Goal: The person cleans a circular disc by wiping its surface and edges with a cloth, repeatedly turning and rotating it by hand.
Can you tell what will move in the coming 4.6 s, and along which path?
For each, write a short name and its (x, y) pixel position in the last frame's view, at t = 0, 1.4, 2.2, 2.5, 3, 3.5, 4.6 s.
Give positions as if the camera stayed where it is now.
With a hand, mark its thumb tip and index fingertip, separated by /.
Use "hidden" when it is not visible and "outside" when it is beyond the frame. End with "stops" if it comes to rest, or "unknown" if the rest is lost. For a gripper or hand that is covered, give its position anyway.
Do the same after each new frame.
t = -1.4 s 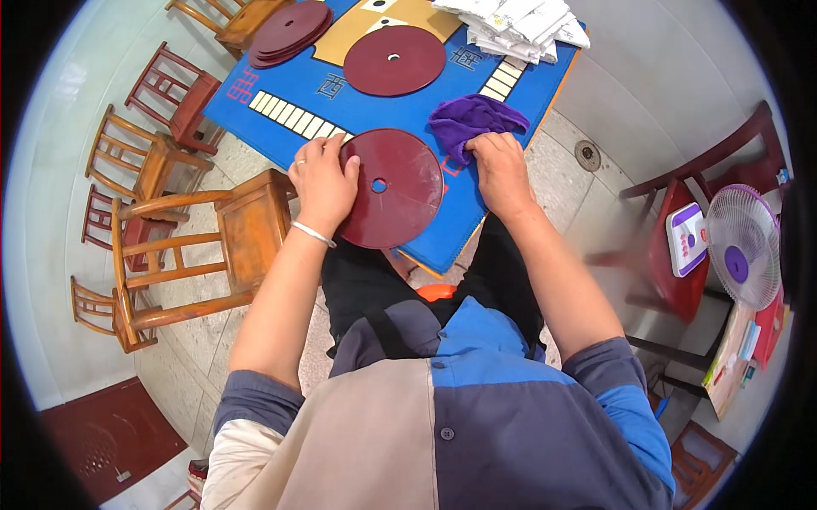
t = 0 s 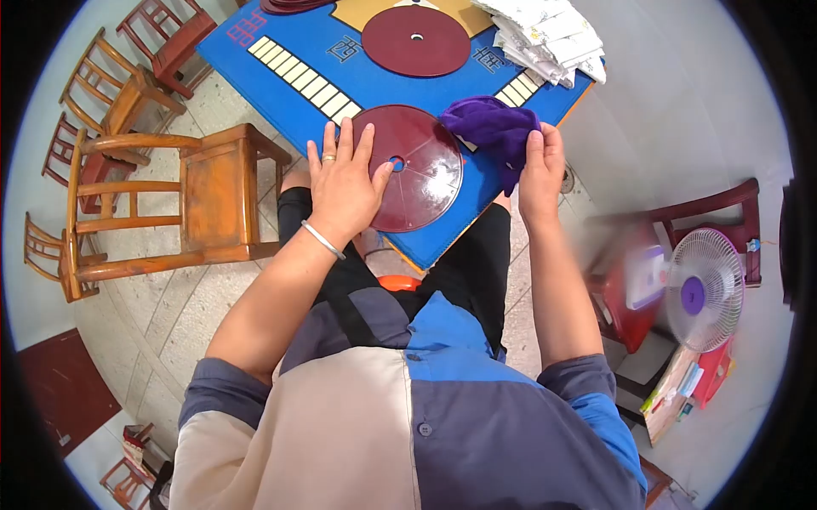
purple cloth: (494, 131) (467, 143) (461, 149) (459, 150) (453, 155) (454, 151) (482, 138)
left hand: (384, 164)/(368, 126) (396, 138)/(404, 106) (395, 138)/(403, 107) (395, 138)/(402, 106) (396, 138)/(404, 105) (396, 139)/(404, 107) (180, 158)/(215, 140)
right hand: (526, 130)/(521, 125) (462, 200)/(454, 190) (432, 248)/(434, 188) (436, 251)/(435, 191) (408, 269)/(413, 200) (385, 256)/(404, 178) (441, 203)/(437, 168)

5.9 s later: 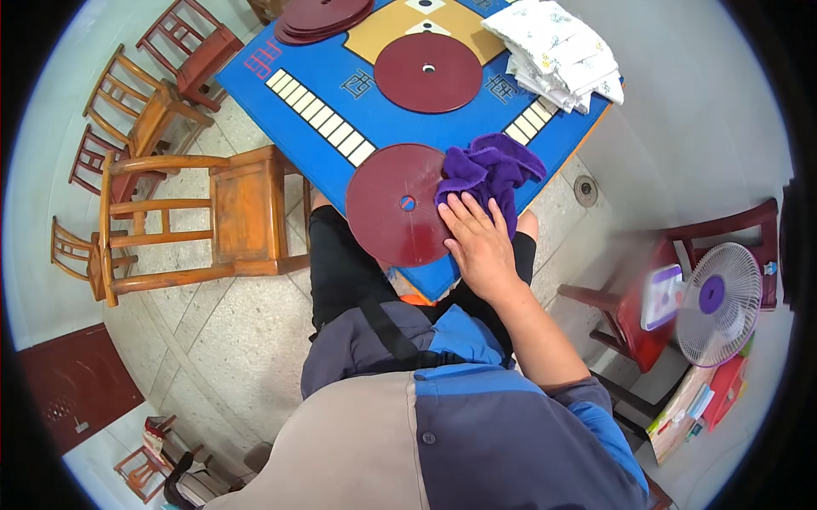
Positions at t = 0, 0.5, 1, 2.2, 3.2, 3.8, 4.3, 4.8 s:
purple cloth: (489, 173) (489, 173) (489, 174) (487, 179) (495, 169) (502, 165) (507, 168) (500, 167)
left hand: (300, 372)/(311, 374) (300, 370)/(311, 373) (300, 372)/(311, 377) (280, 371)/(284, 381) outside outside (522, 483)/(564, 446) (414, 412)/(438, 452)
right hand: (450, 241)/(444, 206) (450, 240)/(444, 206) (447, 242)/(444, 208) (418, 240)/(420, 203) (449, 209)/(458, 175) (445, 211)/(458, 177) (445, 212)/(456, 177) (457, 207)/(459, 178)

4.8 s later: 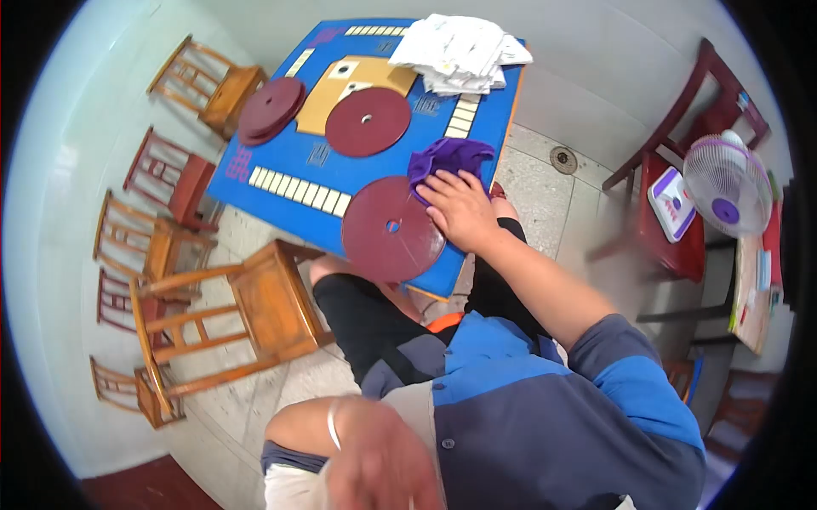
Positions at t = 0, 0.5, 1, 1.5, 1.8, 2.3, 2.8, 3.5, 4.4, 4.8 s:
purple cloth: (448, 162) (434, 180) (427, 189) (427, 190) (428, 194) (429, 200) (428, 188) stops
left hand: (450, 379)/(467, 386) (387, 264)/(353, 253) (389, 255)/(375, 245) stops
right hand: (431, 211)/(422, 187) (431, 232)/(421, 225) (431, 254)/(400, 239) (429, 251)/(399, 239) (432, 265)/(405, 250) (425, 260)/(424, 253) (409, 240)/(413, 236) (406, 234)/(411, 229) (406, 230)/(403, 228) (423, 220)/(422, 217)

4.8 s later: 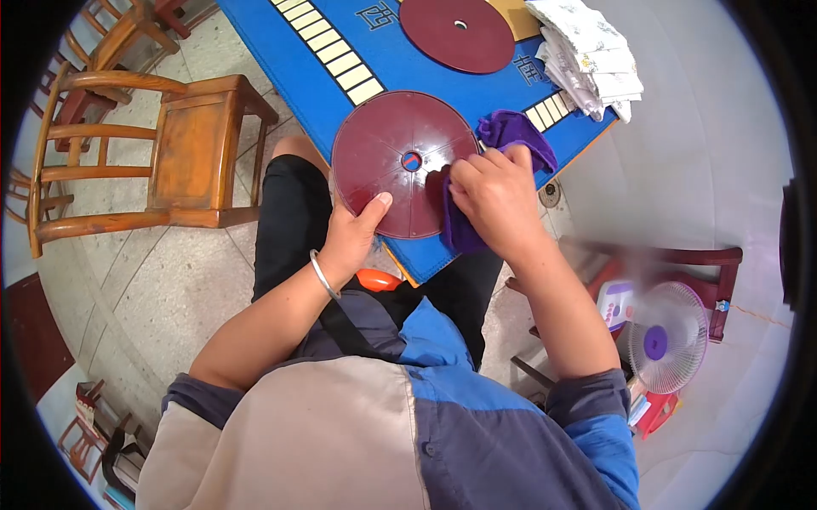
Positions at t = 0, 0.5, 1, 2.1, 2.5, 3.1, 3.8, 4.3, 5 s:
maroon plastic disc: (407, 163) (408, 164) (408, 162) (408, 163) (407, 163) (408, 164) (423, 166) (389, 168) (387, 167)
purple cloth: (502, 161) (504, 163) (507, 160) (505, 177) (505, 177) (515, 159) (523, 159) (521, 172) (503, 157)
left hand: (386, 195)/(371, 165) (387, 194)/(373, 164) (385, 192)/(373, 165) (384, 194)/(378, 169) (385, 194)/(375, 168) (387, 192)/(368, 165) (356, 145)/(367, 159) (353, 217)/(357, 210) (376, 201)/(366, 190)
right hand: (457, 186)/(462, 184) (450, 173)/(448, 173) (437, 167)/(441, 169) (416, 257)/(426, 238) (412, 254)/(415, 238) (468, 218)/(472, 207) (467, 219)/(472, 208) (509, 233)/(511, 231) (491, 182)/(487, 183)

